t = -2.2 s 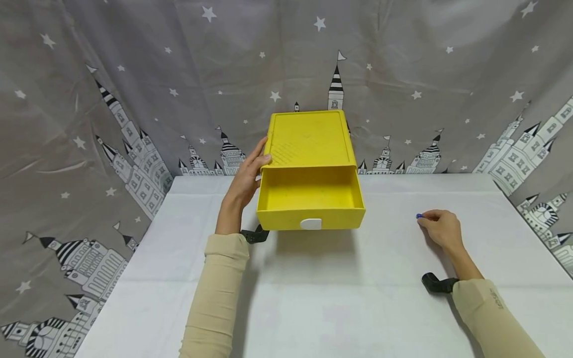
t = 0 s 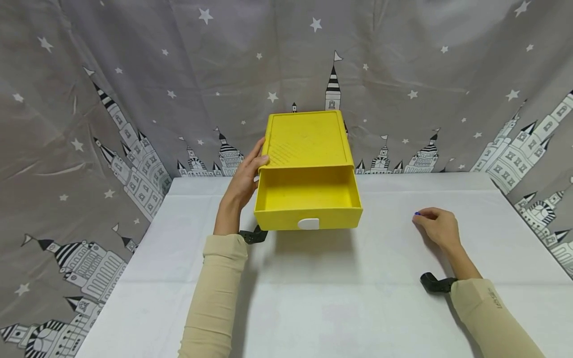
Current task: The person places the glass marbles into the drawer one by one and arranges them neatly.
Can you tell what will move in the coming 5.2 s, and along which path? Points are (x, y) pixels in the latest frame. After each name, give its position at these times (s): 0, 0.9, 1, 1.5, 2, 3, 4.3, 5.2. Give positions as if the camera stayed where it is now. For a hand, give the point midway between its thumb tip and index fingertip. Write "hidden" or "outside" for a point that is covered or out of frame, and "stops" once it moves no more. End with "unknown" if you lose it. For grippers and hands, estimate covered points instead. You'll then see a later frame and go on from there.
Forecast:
blue glass marble: (417, 213) (419, 208) (419, 207) (417, 205) (410, 199) (383, 196) hidden hidden
right hand: (405, 215) (408, 210) (407, 209) (405, 206) (396, 200) (370, 198) (334, 196) (335, 178)

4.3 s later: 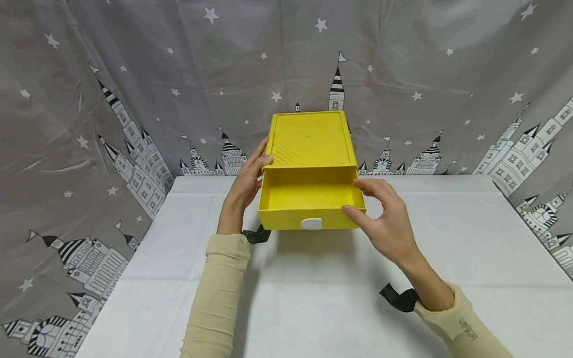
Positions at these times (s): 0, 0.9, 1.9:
yellow plastic drawer with white handle: (312, 203) (312, 192) (312, 178)
right hand: (338, 196) (339, 178) (334, 169)

